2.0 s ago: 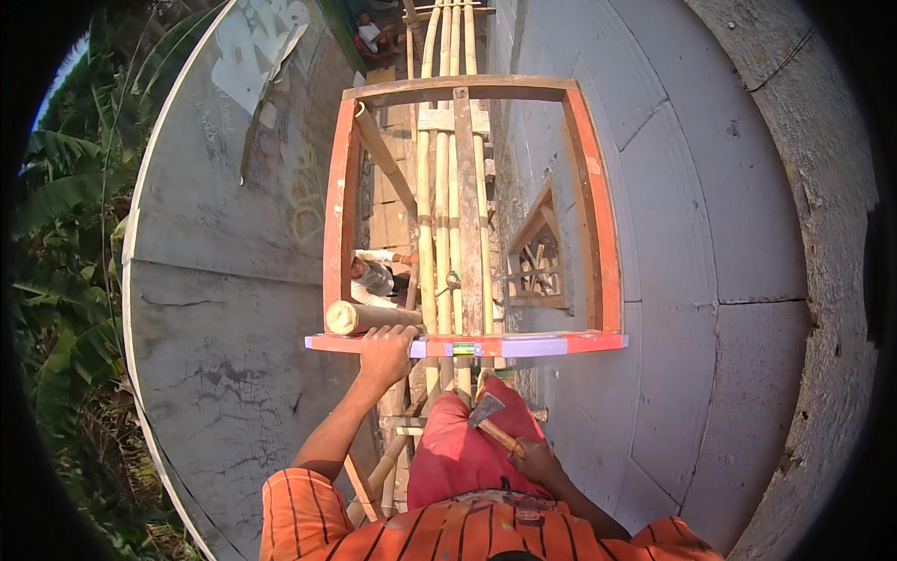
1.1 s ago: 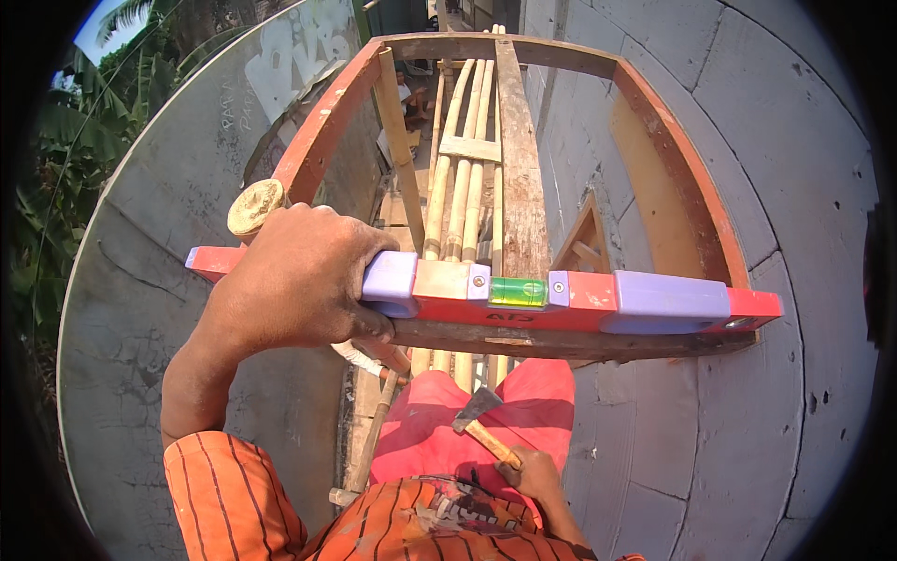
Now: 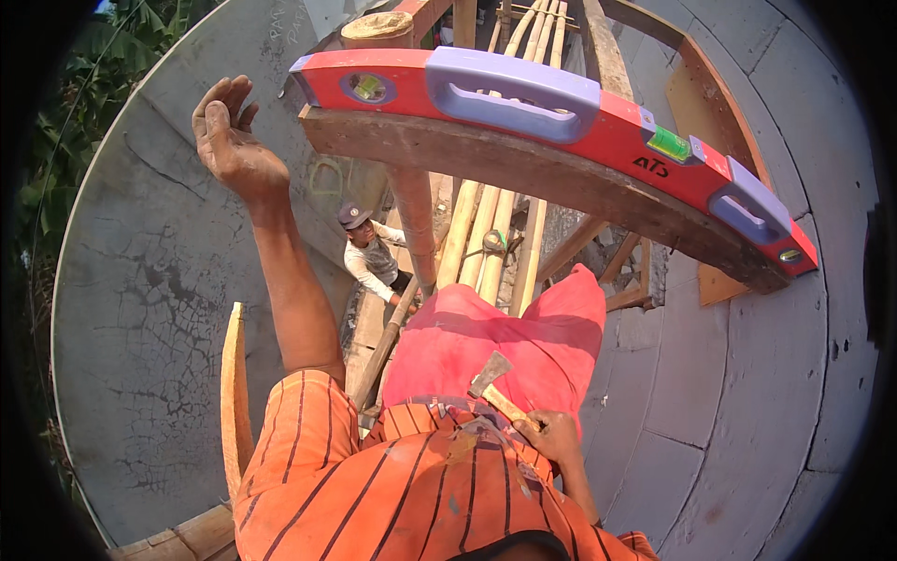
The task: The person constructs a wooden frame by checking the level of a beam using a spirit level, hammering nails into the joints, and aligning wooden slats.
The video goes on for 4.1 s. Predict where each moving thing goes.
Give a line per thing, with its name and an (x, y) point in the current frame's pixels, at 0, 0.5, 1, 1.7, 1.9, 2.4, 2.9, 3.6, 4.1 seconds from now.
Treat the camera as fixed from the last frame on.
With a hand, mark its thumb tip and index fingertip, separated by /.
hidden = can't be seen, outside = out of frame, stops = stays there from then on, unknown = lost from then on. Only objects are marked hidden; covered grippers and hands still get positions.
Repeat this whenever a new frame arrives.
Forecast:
hatchet with wooden handle: (502, 398) (509, 394) (547, 386) (660, 404) hidden hidden hidden (366, 514) (403, 549)
rectangular wooden frame: (614, 91) (610, 72) (630, 79) (668, 66) (651, 45) (339, 310) stops
left hand: (210, 109)/(223, 77) (283, 120)/(299, 78) (282, 117)/(298, 78) (283, 122)/(300, 87) (274, 129)/(288, 96) (331, 195)/(332, 178) (352, 320)/(346, 309) (335, 498)/(322, 486) (401, 537)/(395, 539)
right hand: (516, 424)/(527, 422) (524, 425)/(533, 420) (536, 416)/(555, 401) (629, 418)/(660, 400) unknown

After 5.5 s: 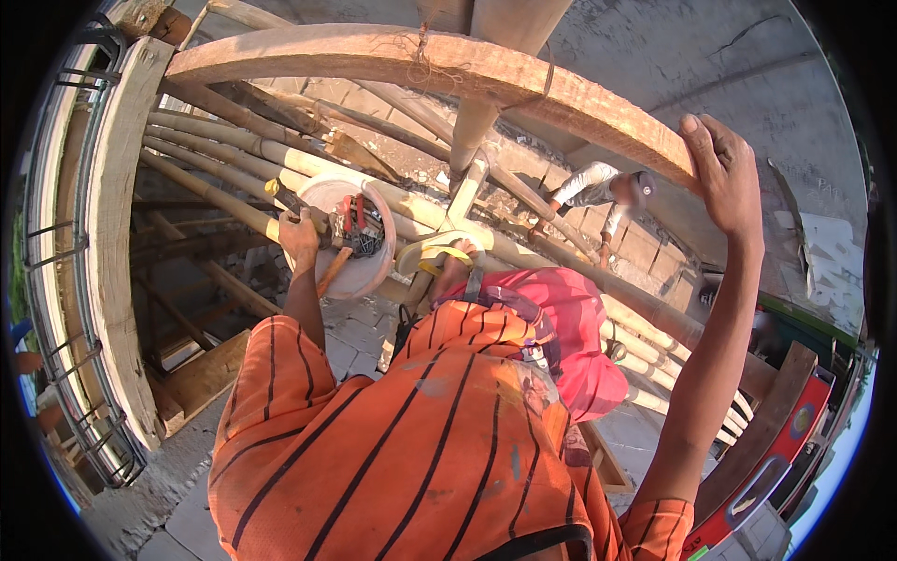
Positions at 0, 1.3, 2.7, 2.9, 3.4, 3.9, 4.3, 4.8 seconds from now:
left hand: (305, 209)/(294, 214) (560, 268)/(553, 270) (544, 409)/(541, 403) (543, 411)/(539, 403) (539, 403)/(535, 397) (536, 394)/(530, 391) (530, 393)/(528, 394) (537, 405)/(528, 414)
right hand: (684, 117)/(695, 149) (532, 408)/(526, 398) (472, 395)/(469, 391) (488, 404)/(491, 397) (493, 413)/(498, 406) (483, 404)/(477, 394) (484, 411)/(477, 401) (485, 401)/(478, 398)

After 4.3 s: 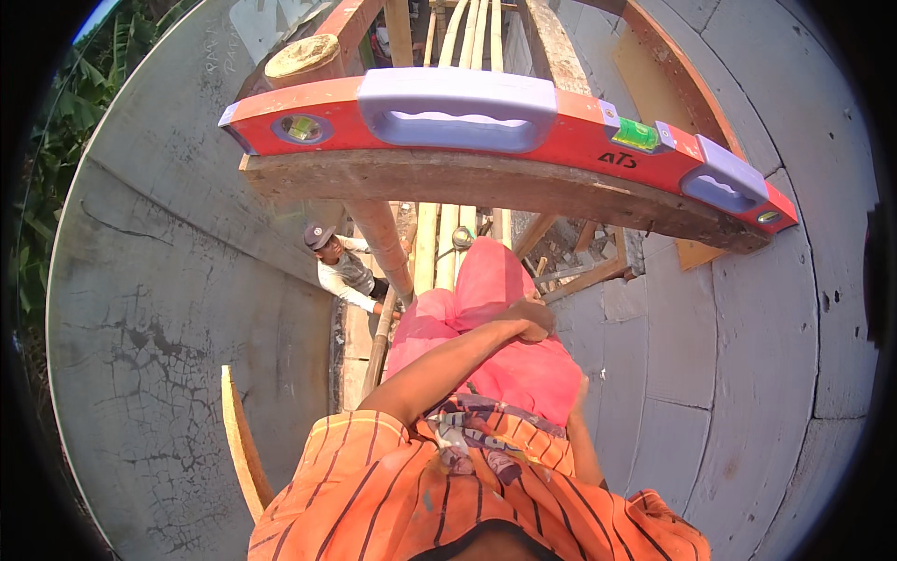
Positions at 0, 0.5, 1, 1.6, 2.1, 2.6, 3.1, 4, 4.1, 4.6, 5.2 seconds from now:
left hand: (533, 334)/(536, 331) (538, 334)/(552, 333) (543, 333)/(560, 330) (544, 336)/(562, 333) (552, 335)/(570, 328) (549, 337)/(564, 333) (546, 337)/(564, 335) (543, 338)/(563, 336) (543, 337)/(563, 336) (545, 334)/(557, 330) (542, 327)/(557, 325)
right hand: (566, 372)/(559, 381) (558, 369)/(558, 375) (563, 368)/(562, 372) (566, 366)/(561, 370) (567, 365)/(563, 369) (560, 360)/(556, 364) (558, 361)/(553, 365) (558, 367)/(553, 370) (558, 369)/(553, 372) (562, 385)/(556, 382) (554, 372)/(548, 364)

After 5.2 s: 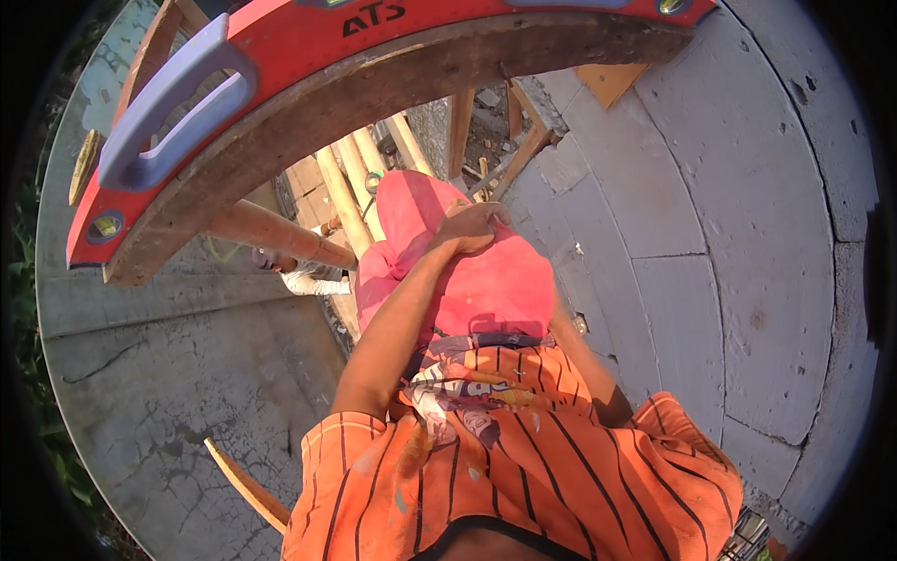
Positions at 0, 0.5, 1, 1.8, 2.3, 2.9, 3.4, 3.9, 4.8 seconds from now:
rectangular wooden frame: (385, 77) (385, 77) (385, 77) (385, 77) (385, 77) (385, 77) (385, 77) outside outside
blue pencil: hidden hidden hidden hidden hidden hidden (584, 269) (542, 200) (488, 212)
left hand: (486, 234)/(502, 225) (489, 227)/(503, 216) (493, 216)/(505, 209) (497, 225)/(510, 216) (513, 252)/(522, 243) (516, 252)/(524, 241) (509, 243)/(518, 232) (164, 290)/(151, 262) (166, 266)/(149, 221)
right hand: (522, 273)/(513, 267) (519, 266)/(512, 260) (515, 273)/(512, 263) (527, 271)/(524, 263) (536, 266)/(534, 259) (543, 265)/(542, 259) (584, 267)/(581, 266) (547, 199)/(534, 197) (492, 218)/(485, 227)

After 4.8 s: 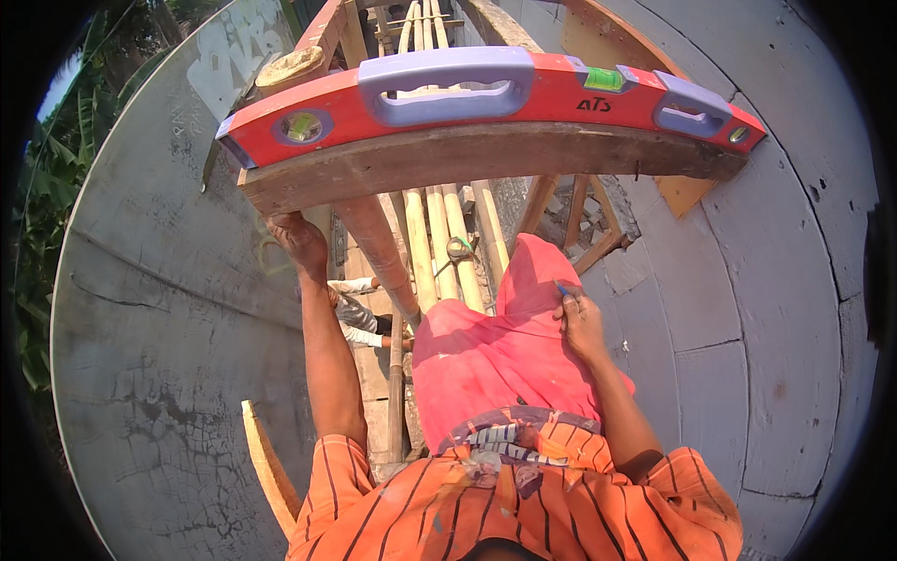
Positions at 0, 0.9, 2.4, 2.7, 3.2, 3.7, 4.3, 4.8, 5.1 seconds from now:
blue pencil: (566, 292) (561, 289) (492, 282) (480, 297) (480, 301) (478, 301) (463, 198) hidden hidden
left hand: (278, 221)/(269, 177) (270, 221)/(264, 168) (278, 215)/(287, 172) stops
right hand: (569, 296)/(560, 305) (570, 296)/(559, 300) (485, 294)/(495, 284) (484, 309)/(492, 301) (483, 310)/(491, 299) (483, 311)/(490, 299) (465, 189)/(441, 203) (449, 139)/(421, 130) (447, 131)/(421, 120)

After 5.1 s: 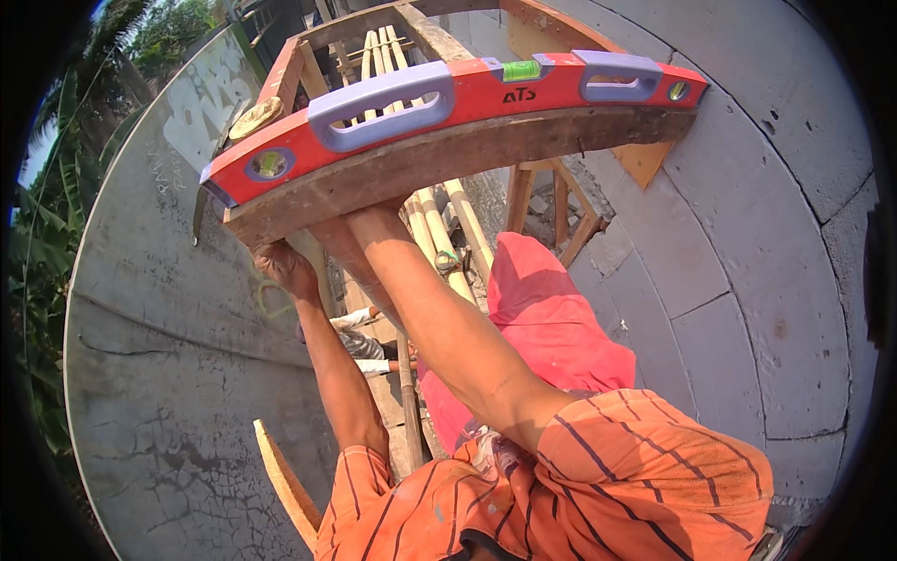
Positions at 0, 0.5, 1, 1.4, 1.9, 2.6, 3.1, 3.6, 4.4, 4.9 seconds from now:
left hand: (261, 255)/(266, 216) (261, 255)/(277, 224) (263, 254)/(271, 220) (266, 248)/(267, 216) (223, 272)/(227, 232) (220, 249)/(225, 206) (221, 242)/(227, 198) (221, 242)/(230, 199) (220, 230)/(228, 188) (228, 234)/(228, 195)
right hand: (405, 152)/(381, 147) (396, 147)/(376, 141) (385, 143)/(368, 135) (344, 218)/(330, 202) (339, 232)/(330, 200) (336, 228)/(330, 203) (338, 224)/(330, 203) (337, 225)/(326, 203) (360, 210)/(346, 213) (367, 215)/(348, 211)

